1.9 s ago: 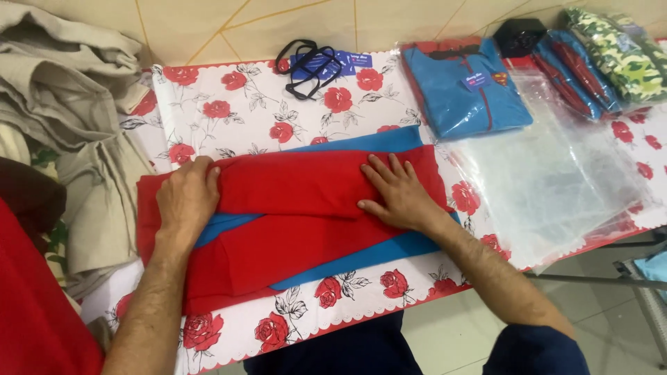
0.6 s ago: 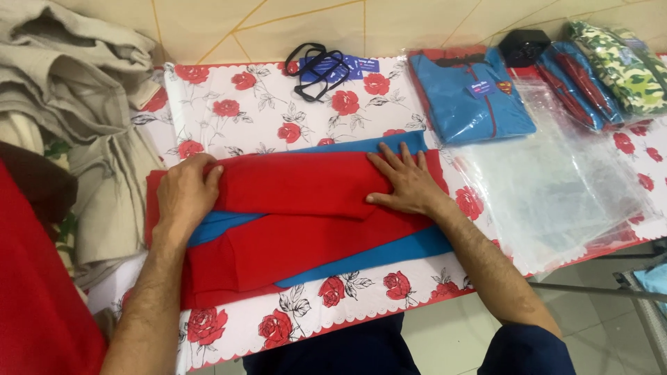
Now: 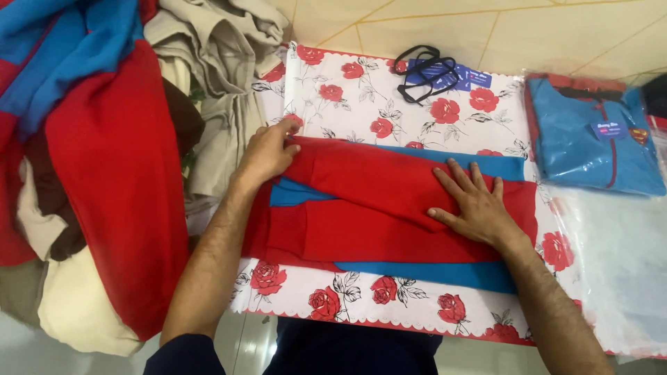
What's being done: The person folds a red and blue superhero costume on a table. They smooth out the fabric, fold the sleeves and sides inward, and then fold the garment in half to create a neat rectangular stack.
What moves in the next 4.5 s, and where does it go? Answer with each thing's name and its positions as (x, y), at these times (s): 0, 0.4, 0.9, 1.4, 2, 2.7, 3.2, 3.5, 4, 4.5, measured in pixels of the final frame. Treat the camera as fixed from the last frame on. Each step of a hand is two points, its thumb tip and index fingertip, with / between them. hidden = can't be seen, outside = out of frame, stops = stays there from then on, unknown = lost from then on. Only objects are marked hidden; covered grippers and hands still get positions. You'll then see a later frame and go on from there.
red and blue zip-up costume jacket: (386, 211) (386, 211) (388, 211) (389, 210) (389, 210) (383, 212) (389, 213) (388, 214) (399, 217) (351, 192)
left hand: (296, 151)/(298, 131) (296, 138)/(297, 142) (295, 159)/(288, 151) (337, 172)/(333, 150) (319, 148)/(313, 144) (357, 179)/(355, 154) (276, 170)/(250, 149) (272, 178)/(258, 178) (289, 153)/(309, 160) (231, 136)/(236, 128)
right hand: (427, 212)/(435, 172) (429, 215)/(435, 171) (431, 218)/(435, 172) (414, 216)/(418, 177) (414, 218)/(419, 178) (426, 208)/(426, 178) (364, 207)/(365, 181) (316, 186)/(309, 173) (285, 163)/(304, 154) (260, 135)/(265, 120)

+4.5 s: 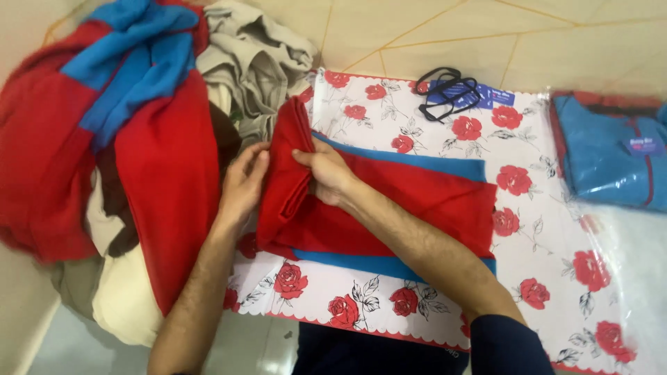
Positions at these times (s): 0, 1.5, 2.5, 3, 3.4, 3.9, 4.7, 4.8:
red and blue zip-up costume jacket: (373, 203) (431, 218) (413, 192) stops
left hand: (265, 150)/(269, 143) (454, 233)/(445, 197) (403, 156)/(405, 134) (423, 147)/(415, 130) (417, 147)/(414, 130) (417, 200)/(403, 170) (416, 224)/(404, 188) (394, 203)/(385, 179)
right hand: (291, 150)/(295, 136) (439, 181)/(434, 157) (440, 210)/(459, 185) (424, 147)/(435, 130) (422, 144)/(427, 130) (428, 188)/(435, 165) (426, 216)/(434, 185) (463, 200)/(473, 176)

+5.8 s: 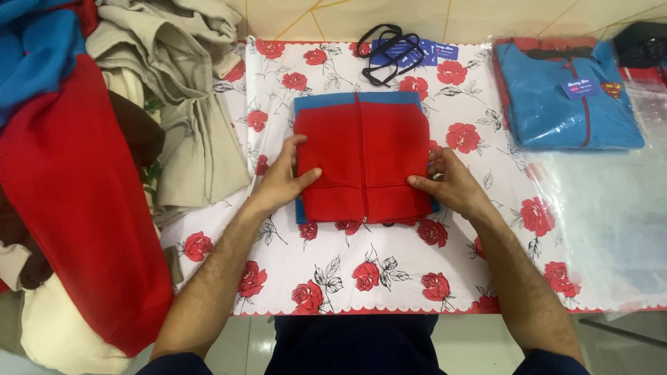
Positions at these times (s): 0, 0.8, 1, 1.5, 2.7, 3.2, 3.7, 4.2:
left hand: (314, 172)/(302, 139) (319, 190)/(328, 156) (320, 209)/(335, 164) (322, 220)/(336, 151) (313, 185)/(323, 157) (325, 186)/(328, 160) (327, 202)/(322, 149) (357, 166)/(350, 137)
right hand: (410, 180)/(427, 158) (410, 189)/(411, 157) (407, 189)/(409, 158) (406, 190)/(408, 159) (419, 185)/(417, 159) (419, 183)/(416, 155) (421, 189)/(417, 160) (362, 167)/(367, 133)

